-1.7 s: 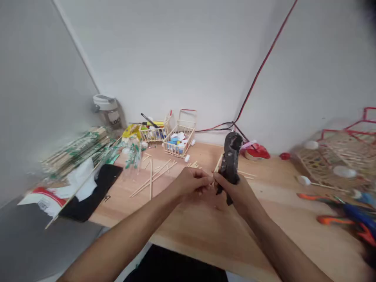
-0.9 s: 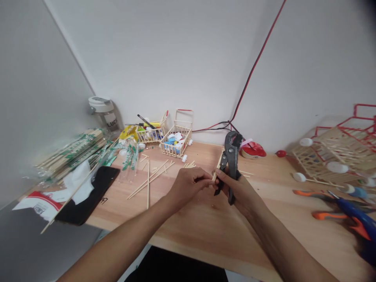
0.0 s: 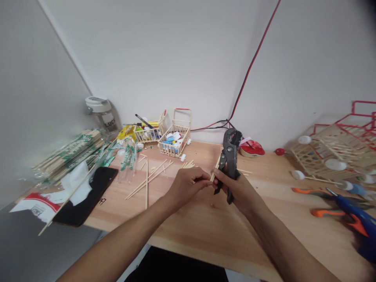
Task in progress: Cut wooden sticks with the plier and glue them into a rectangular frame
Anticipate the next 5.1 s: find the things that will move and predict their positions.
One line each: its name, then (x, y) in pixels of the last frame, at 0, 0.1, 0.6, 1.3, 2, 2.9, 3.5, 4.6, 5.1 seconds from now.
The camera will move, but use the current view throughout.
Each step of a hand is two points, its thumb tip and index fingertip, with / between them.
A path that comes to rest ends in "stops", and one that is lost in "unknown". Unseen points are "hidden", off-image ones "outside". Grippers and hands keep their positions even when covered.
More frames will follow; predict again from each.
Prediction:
black cutting pliers: (230, 157) (230, 157) (229, 157) (222, 160) (224, 159) (220, 160) (226, 160) (223, 160) (219, 161)
long wooden stick: (219, 160) (218, 160) (219, 160) (214, 164) (214, 164) (212, 165) (216, 165) (214, 164) (203, 143)
short wooden measuring stick: (212, 178) (212, 178) (212, 177) (208, 175) (208, 178) (205, 182) (213, 179) (208, 177) (195, 161)
left hand: (211, 183)/(213, 185) (211, 183)/(213, 185) (214, 183)/(213, 184) (213, 180)/(207, 178) (212, 183)/(209, 184) (212, 181)/(211, 184) (216, 189)/(219, 185) (214, 177)/(212, 183) (200, 166)/(197, 172)
right hand: (213, 169)/(215, 178) (213, 170)/(215, 178) (212, 170)/(216, 180) (208, 172)/(214, 181) (209, 172)/(215, 178) (206, 174)/(211, 179) (214, 171)/(216, 175) (208, 171)/(214, 178) (213, 174)/(211, 173)

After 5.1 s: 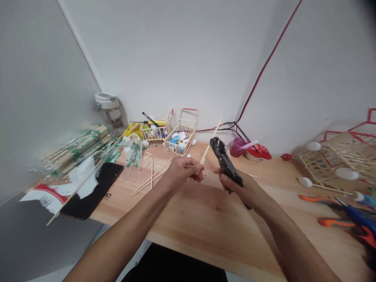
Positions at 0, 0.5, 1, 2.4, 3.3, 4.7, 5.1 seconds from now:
black cutting pliers: (226, 163) (218, 173) (218, 175) (214, 174) (212, 174) (227, 183) (223, 182)
long wooden stick: (210, 144) (216, 143) (216, 148) (210, 152) (210, 153) (228, 158) (223, 157)
short wooden measuring stick: (202, 161) (203, 164) (202, 165) (199, 167) (198, 168) (213, 175) (210, 175)
left hand: (207, 167)/(203, 173) (205, 168)/(202, 174) (204, 171)/(201, 175) (202, 171)/(197, 176) (201, 172)/(196, 176) (219, 178)/(212, 183) (214, 179)/(208, 184)
right hand: (219, 176)/(216, 174) (221, 184)/(212, 183) (221, 183)/(213, 185) (215, 182)/(214, 191) (213, 183)/(224, 198) (228, 192)/(241, 204) (225, 192)/(234, 202)

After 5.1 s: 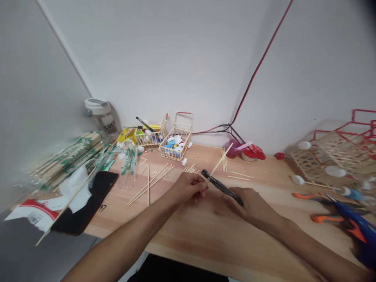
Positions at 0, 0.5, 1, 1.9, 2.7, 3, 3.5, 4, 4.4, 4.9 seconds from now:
black cutting pliers: (220, 186) (222, 192) (223, 193) (227, 194) (225, 195) (227, 196) (247, 171) (215, 168) (214, 169) (221, 158)
long wooden stick: (220, 161) (218, 168) (220, 168) (224, 168) (221, 170) (220, 168) (217, 166) (208, 170) (209, 168) (211, 165)
short wooden measuring stick: (207, 180) (208, 187) (209, 186) (212, 188) (210, 191) (212, 192) (204, 180) (204, 178) (205, 176) (205, 174)
left hand: (212, 185)/(206, 189) (212, 190)/(207, 193) (213, 192)/(207, 194) (217, 193)/(214, 196) (218, 195)/(209, 201) (219, 196)/(211, 202) (206, 181)/(203, 186) (186, 171)/(187, 177) (186, 166)/(188, 173) (210, 179)/(211, 186)
right hand: (223, 196)/(232, 205) (225, 201)/(234, 211) (226, 201)/(235, 212) (230, 203)/(237, 211) (229, 204)/(230, 208) (230, 205)/(232, 210) (245, 180)/(250, 188) (225, 174)/(225, 176) (223, 174)/(225, 177) (208, 169)/(213, 179)

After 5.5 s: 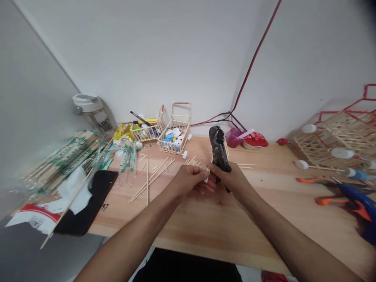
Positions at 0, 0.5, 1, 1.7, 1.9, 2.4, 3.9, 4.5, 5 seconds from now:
black cutting pliers: (219, 153) (228, 151) (228, 151) (230, 151) (241, 165) (230, 175) (227, 176) (228, 179) (231, 179)
long wooden stick: (211, 165) (219, 161) (218, 162) (210, 152) (212, 148) (214, 152) (219, 159) (219, 163) (223, 160)
short wooden measuring stick: (207, 175) (215, 172) (214, 173) (205, 164) (207, 163) (209, 166) (212, 173) (212, 177) (214, 174)
left hand: (215, 172)/(212, 180) (221, 182)/(221, 179) (222, 181)/(221, 181) (212, 169)/(209, 175) (211, 168)/(211, 174) (214, 172)/(212, 179) (217, 178)/(215, 183) (217, 181)/(215, 186) (217, 180)/(215, 190)
right hand: (208, 164)/(214, 173) (215, 162)/(218, 171) (213, 163)/(219, 174) (227, 165)/(226, 168) (247, 176)/(238, 177) (238, 182)/(228, 190) (233, 184)/(233, 196) (234, 187)/(237, 202) (233, 190)/(241, 200)

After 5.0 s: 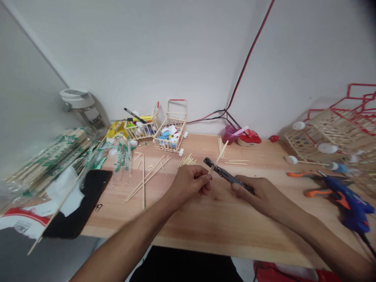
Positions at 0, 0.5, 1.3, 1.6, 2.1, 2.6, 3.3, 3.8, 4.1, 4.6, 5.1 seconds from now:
black cutting pliers: (226, 175) (227, 175) (226, 178) (226, 179) (224, 182) (226, 184) (221, 163) (223, 153) (222, 149) (219, 154) (219, 155)
long wooden stick: (219, 157) (220, 157) (219, 160) (219, 161) (216, 166) (218, 168) (214, 164) (211, 160) (210, 159) (207, 162) (209, 164)
short wooden measuring stick: (210, 171) (211, 171) (210, 174) (210, 176) (209, 180) (211, 181) (200, 162) (201, 161) (201, 160) (205, 166) (206, 169)
short wooden stick piece: hidden hidden hidden hidden hidden hidden (201, 164) (188, 167) (181, 169) (168, 172) (168, 172)
left hand: (213, 177)/(211, 186) (212, 177)/(211, 188) (211, 180)/(210, 188) (212, 181)/(210, 189) (210, 185)/(210, 193) (217, 186)/(212, 193) (200, 168)/(198, 173) (186, 159)/(187, 165) (205, 164)/(206, 170) (211, 170)/(206, 177) (215, 173)/(207, 181)
right hand: (229, 186)/(236, 195) (231, 187)/(232, 193) (230, 188)/(235, 197) (230, 188)/(236, 198) (229, 190)/(232, 203) (229, 192)/(237, 207) (231, 169)/(233, 170) (222, 166)/(227, 173) (209, 162)/(211, 168) (206, 166)/(211, 172) (206, 166)/(210, 174)

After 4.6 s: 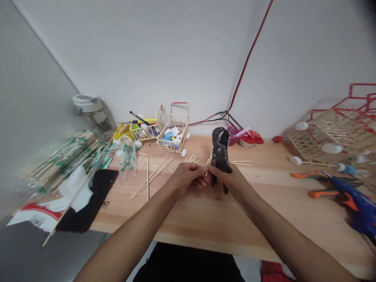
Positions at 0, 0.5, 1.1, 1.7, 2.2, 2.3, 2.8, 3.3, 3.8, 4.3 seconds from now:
black cutting pliers: (220, 154) (220, 155) (228, 154) (224, 156) (228, 151) (235, 150) (232, 174) (227, 173) stops
short wooden measuring stick: (207, 165) (208, 168) (215, 170) (211, 168) (208, 165) (204, 161) (207, 162) (210, 169) stops
left hand: (212, 169)/(208, 176) (216, 172)/(209, 181) (217, 177)/(216, 183) (217, 171)/(213, 177) (214, 170)/(209, 174) (210, 167)/(205, 171) (211, 168)/(208, 173) (214, 175)/(210, 179) (212, 177)/(209, 180) (208, 176)/(208, 183)
right hand: (208, 166)/(213, 172) (208, 165)/(212, 174) (215, 164)/(219, 170) (211, 166)/(216, 174) (217, 160)/(219, 170) (227, 156)/(222, 165) (237, 179)/(234, 188) (230, 177)/(230, 190) (229, 181)/(231, 192) (228, 180)/(231, 192)

